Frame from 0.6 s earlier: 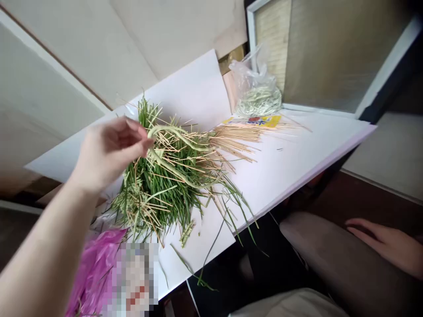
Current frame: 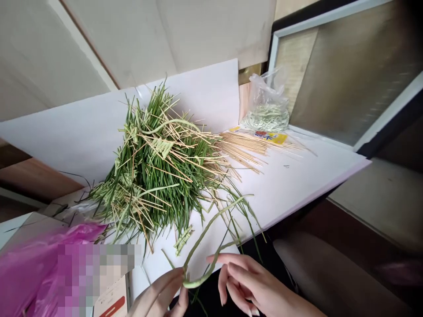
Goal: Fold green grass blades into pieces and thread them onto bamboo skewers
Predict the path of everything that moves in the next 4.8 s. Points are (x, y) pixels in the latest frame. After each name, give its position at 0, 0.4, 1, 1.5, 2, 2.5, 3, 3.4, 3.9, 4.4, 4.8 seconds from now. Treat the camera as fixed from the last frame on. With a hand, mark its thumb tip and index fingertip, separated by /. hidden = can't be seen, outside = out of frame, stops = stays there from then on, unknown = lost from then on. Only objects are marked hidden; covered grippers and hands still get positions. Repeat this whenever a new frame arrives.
long pale green stalk: (202, 203) (204, 237) (211, 230) (203, 235) (195, 235) (185, 250) (184, 250) (186, 245) (190, 247) (194, 231) (194, 254)
right hand: (226, 260)/(208, 266) (232, 230)/(226, 240) (238, 212)/(224, 213) (198, 248)/(197, 253) (193, 259)/(190, 262) (189, 259)/(189, 271) (191, 255)/(189, 270) (189, 254)/(188, 266) (192, 244)/(189, 254) (189, 239)/(183, 236) (198, 229)/(189, 231)

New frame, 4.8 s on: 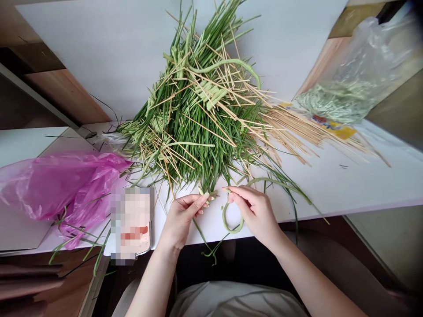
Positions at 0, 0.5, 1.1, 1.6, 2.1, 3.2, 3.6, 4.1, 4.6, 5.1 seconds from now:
long pale green stalk: (225, 214) (226, 218) (233, 196) (241, 191) (245, 190) (258, 185) (258, 185) (255, 184) (254, 185) (238, 205)
left hand: (211, 198)/(210, 202) (206, 204)/(204, 196) (202, 202)/(202, 202) (221, 215)/(216, 211) (226, 217)/(222, 216) (237, 215)/(226, 236) (213, 207)/(209, 214) (220, 201)/(221, 193) (246, 217)/(244, 211) (232, 222)/(229, 210)
right hand: (234, 193)/(223, 191) (221, 200)/(217, 182) (216, 210)/(214, 212) (215, 206)/(222, 224) (222, 210)/(228, 228) (235, 218)/(236, 228) (244, 209)/(240, 209) (234, 202)/(224, 191) (234, 201)/(221, 195) (245, 224)/(239, 193)

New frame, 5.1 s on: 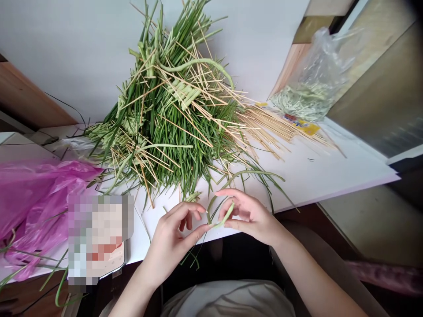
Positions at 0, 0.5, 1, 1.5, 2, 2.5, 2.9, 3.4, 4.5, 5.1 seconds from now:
long pale green stalk: (215, 207) (211, 191) (229, 190) (239, 190) (243, 188) (260, 186) (246, 189) (241, 189) (245, 186) (260, 179)
left hand: (209, 225)/(206, 213) (193, 222)/(192, 222) (179, 209)/(182, 207) (211, 223)/(210, 217) (211, 220)/(213, 224) (210, 232)/(202, 254) (199, 197)/(197, 188) (222, 217)/(219, 214) (219, 224)/(212, 239) (197, 220)/(193, 245)
right hand: (221, 226)/(214, 195) (209, 219)/(199, 202) (200, 212)/(200, 222) (214, 218)/(219, 228) (216, 216)/(224, 232) (231, 216)/(232, 220) (213, 223)/(206, 192) (214, 226)/(202, 195) (218, 215)/(220, 223) (234, 200)/(232, 205)

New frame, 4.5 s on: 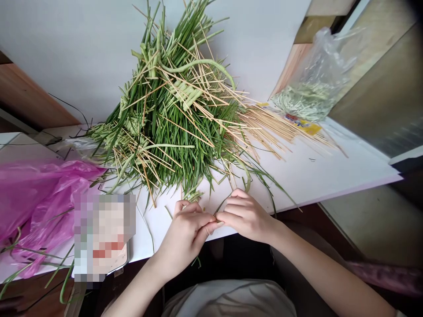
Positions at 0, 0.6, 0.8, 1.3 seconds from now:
long pale green stalk: (247, 186) (261, 178) (258, 181) (255, 188)
left hand: (221, 223)/(213, 237) (199, 219)/(195, 243) (202, 206)/(198, 203) (224, 210)/(219, 206)
right hand: (220, 214)/(222, 222) (235, 199)/(233, 204) (220, 207)/(213, 199) (213, 210)/(208, 179)

